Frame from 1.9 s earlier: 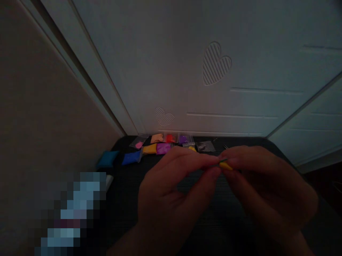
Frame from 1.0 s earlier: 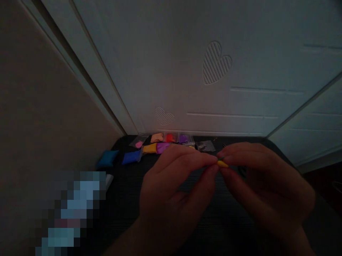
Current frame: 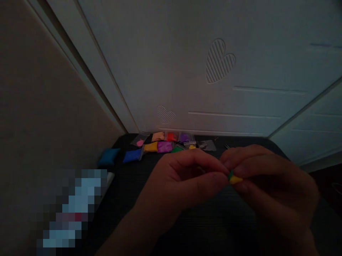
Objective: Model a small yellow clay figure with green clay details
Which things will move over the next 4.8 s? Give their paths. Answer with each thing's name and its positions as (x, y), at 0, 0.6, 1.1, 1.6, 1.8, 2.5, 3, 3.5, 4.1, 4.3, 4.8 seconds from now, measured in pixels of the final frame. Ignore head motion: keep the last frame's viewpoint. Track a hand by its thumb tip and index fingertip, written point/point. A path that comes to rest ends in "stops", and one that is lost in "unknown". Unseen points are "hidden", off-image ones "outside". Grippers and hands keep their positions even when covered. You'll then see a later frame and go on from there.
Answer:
small yellow clay figure with green details: (235, 178) (226, 174) (208, 160) (194, 143) (196, 142) (193, 164) (194, 170) (194, 172) stops
left hand: (224, 177)/(224, 174) (225, 179)/(223, 171) (211, 167)/(209, 159) (194, 149)/(194, 143) (196, 147)/(196, 142) (195, 166)/(194, 165) (194, 171)/(194, 170) (195, 173)/(195, 172) (194, 175)/(196, 170) stops
right hand: (231, 186)/(234, 177) (230, 183)/(227, 174) (222, 168)/(218, 154) (198, 181)/(195, 177) (197, 179)/(194, 178) (214, 163)/(210, 159) (214, 165)/(213, 162) (215, 163)/(212, 159) (213, 165)/(212, 160) (213, 165)/(212, 163) (216, 166)/(214, 164)

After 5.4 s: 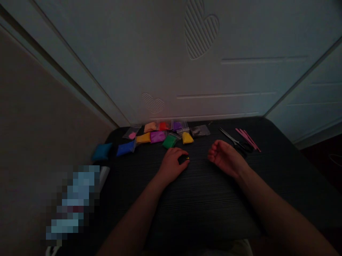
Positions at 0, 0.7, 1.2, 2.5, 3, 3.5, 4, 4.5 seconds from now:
left hand: (188, 161)/(189, 155) (189, 161)/(189, 155) (188, 160)/(189, 155) (185, 157)/(189, 154) (184, 156)/(186, 153) (185, 154)/(184, 154) (181, 155)/(182, 155) (182, 156)/(183, 154)
right hand: (219, 142)/(216, 144) (197, 161)/(198, 158) (203, 163)/(200, 156) (203, 168)/(197, 160) stops

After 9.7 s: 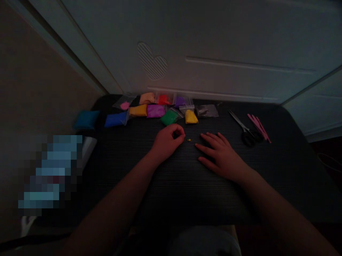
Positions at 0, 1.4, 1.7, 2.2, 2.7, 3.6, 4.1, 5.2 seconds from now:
right hand: (203, 159)/(197, 145) (204, 155)/(198, 146) (204, 156)/(198, 147) (204, 156)/(198, 148) (206, 147)/(202, 142) (199, 146)/(195, 143) stops

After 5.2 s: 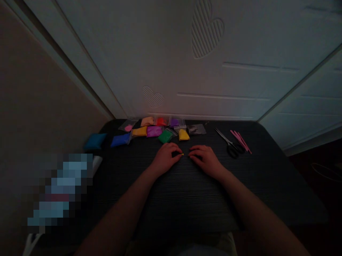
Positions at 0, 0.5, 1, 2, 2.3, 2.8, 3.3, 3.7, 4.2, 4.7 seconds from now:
right hand: (191, 157)/(188, 156) (190, 159)/(188, 158) (191, 158)/(189, 157) (199, 150)/(195, 147) (197, 154)/(192, 151) (194, 150)/(191, 148) (194, 153)/(190, 151) (192, 156)/(190, 154) stops

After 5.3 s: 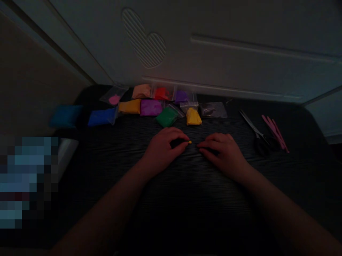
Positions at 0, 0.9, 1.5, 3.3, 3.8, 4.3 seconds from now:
small yellow clay figure with green details: (190, 142) (187, 131) hidden hidden hidden hidden
tiny green clay piece: (197, 148) (240, 156) hidden hidden hidden hidden
left hand: (187, 144)/(189, 141) (185, 133)/(186, 130) unknown
right hand: (202, 151)/(197, 147) (215, 138)/(210, 137) unknown

